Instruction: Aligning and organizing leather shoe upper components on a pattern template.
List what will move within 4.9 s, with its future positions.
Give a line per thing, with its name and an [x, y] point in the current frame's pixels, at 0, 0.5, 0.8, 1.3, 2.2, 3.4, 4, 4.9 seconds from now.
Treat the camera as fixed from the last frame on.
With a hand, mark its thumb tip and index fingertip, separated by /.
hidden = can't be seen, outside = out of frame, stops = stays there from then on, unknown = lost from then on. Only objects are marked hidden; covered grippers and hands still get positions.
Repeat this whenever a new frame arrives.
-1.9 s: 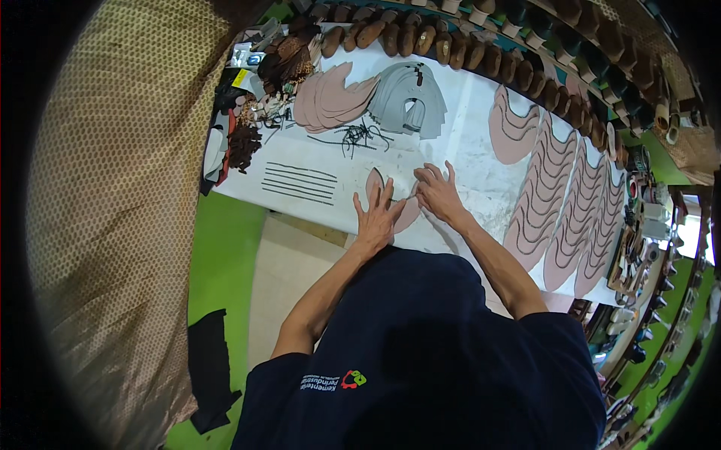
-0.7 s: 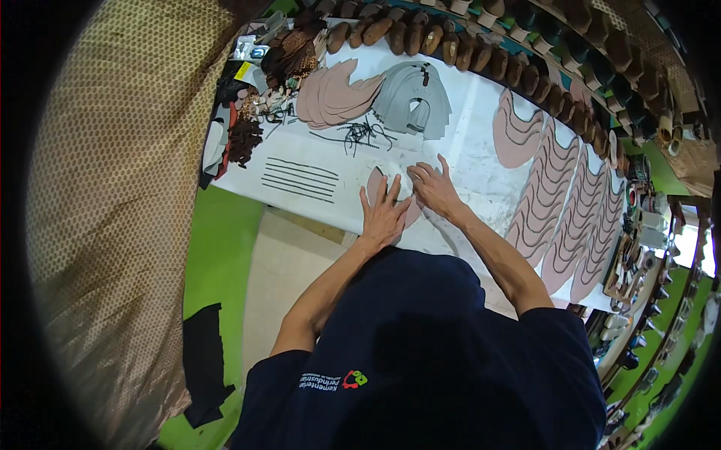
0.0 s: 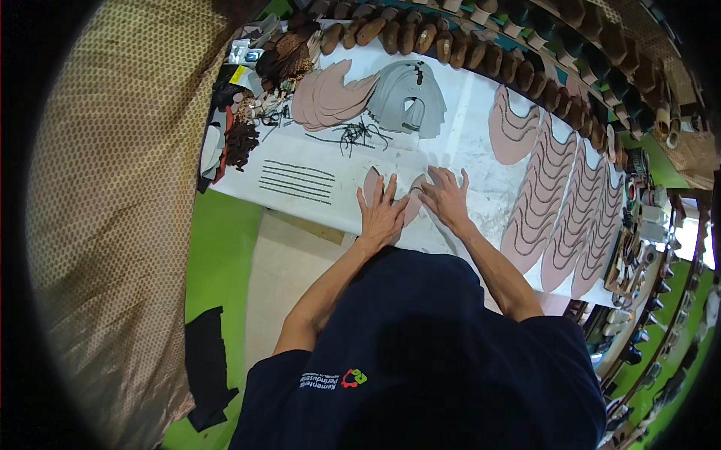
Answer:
right hand: [423, 193]/[424, 189] [421, 192]/[422, 190] [419, 187]/[421, 185] [416, 185]/[418, 184] [416, 186]/[418, 184] [426, 176]/[428, 174] stops

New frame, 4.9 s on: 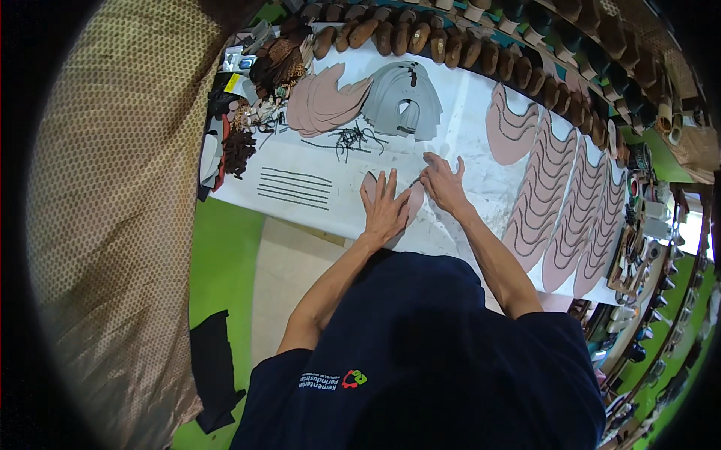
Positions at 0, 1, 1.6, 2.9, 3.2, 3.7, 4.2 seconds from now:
pink leather shoe upper: [403, 214] [403, 213] [403, 213] [394, 218] [393, 218] [383, 219] [388, 216]
thin black trim strip: [407, 190] [407, 190] [408, 189] [394, 205] stops
left hand: [406, 208]/[409, 192] [407, 206]/[411, 188] [410, 205]/[413, 185] [378, 217]/[379, 197] [381, 217]/[383, 198] [371, 200]/[371, 177] [368, 197]/[352, 174]
right hand: [423, 178]/[424, 176] [422, 176]/[424, 174] [422, 177]/[424, 175] [417, 201]/[412, 187] [411, 212]/[405, 198] [394, 219]/[387, 205] [402, 204]/[409, 191]

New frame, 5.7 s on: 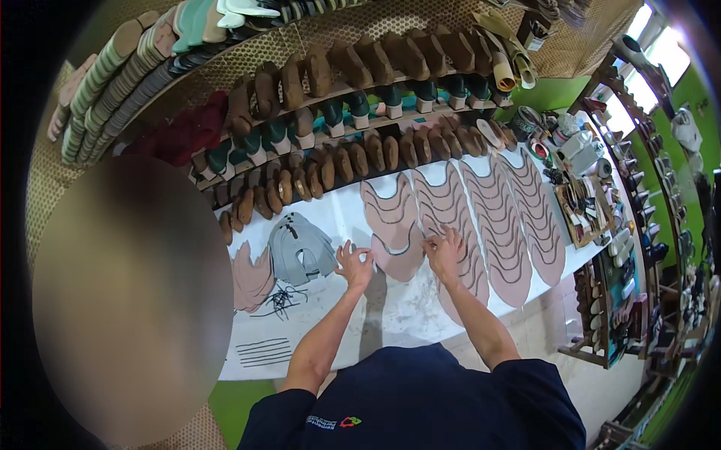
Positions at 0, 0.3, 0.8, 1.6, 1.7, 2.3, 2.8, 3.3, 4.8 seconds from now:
pink leather shoe upper: [398, 263] [396, 251] stops
thin black trim strip: [397, 252] [395, 239] stops
left hand: [373, 255]/[370, 253] [370, 239]/[367, 238] [371, 238]/[367, 240] [354, 266]/[346, 257] [336, 279]/[328, 272] [272, 316]/[264, 304] [272, 308]/[266, 292] [268, 306]/[263, 289] [265, 338]/[244, 322]
right hand: [423, 245]/[426, 243] [419, 233]/[422, 231] [419, 230]/[423, 229] [397, 241]/[399, 232] [378, 246]/[380, 238] [273, 289]/[272, 285] [274, 288]/[269, 279] [268, 282]/[267, 274] [315, 307]/[317, 303]

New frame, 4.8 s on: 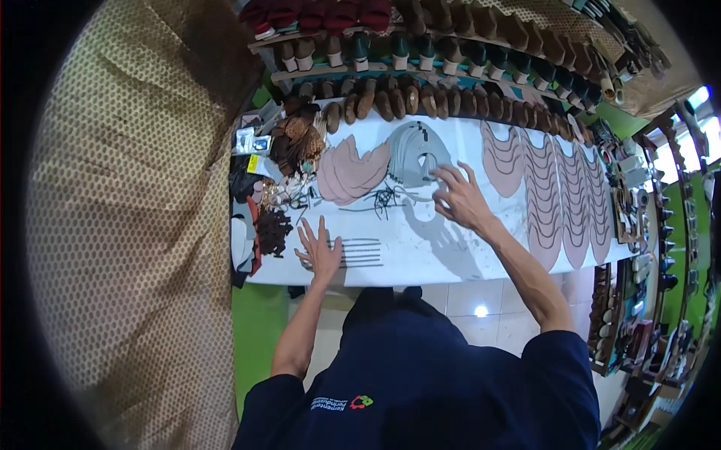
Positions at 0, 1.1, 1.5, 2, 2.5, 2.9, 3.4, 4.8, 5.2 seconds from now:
thin black trim strip: [353, 238] [353, 238] [355, 239] [382, 235] [436, 256] [440, 256] [434, 252] stops
left hand: [340, 241]/[322, 217] [336, 247]/[334, 243] [351, 243]/[349, 235] [376, 247]/[373, 245] [407, 256]/[402, 252] [409, 255]/[399, 250] [392, 246]/[401, 235] stops
right hand: [439, 206]/[442, 202] [375, 241]/[378, 238] [373, 238]/[374, 233] [398, 238]/[401, 230] [465, 267]/[469, 264] [469, 270]/[473, 266] [413, 254]/[414, 252] [407, 232]/[408, 230] [406, 231]/[409, 230]

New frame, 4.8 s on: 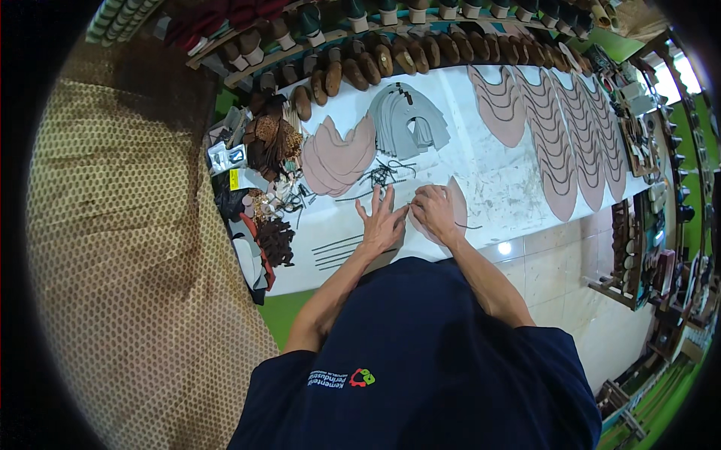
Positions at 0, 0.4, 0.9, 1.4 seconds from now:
right hand: [413, 206]/[415, 204] [413, 206]/[415, 203] [429, 212]/[429, 206] [431, 212]/[434, 210]

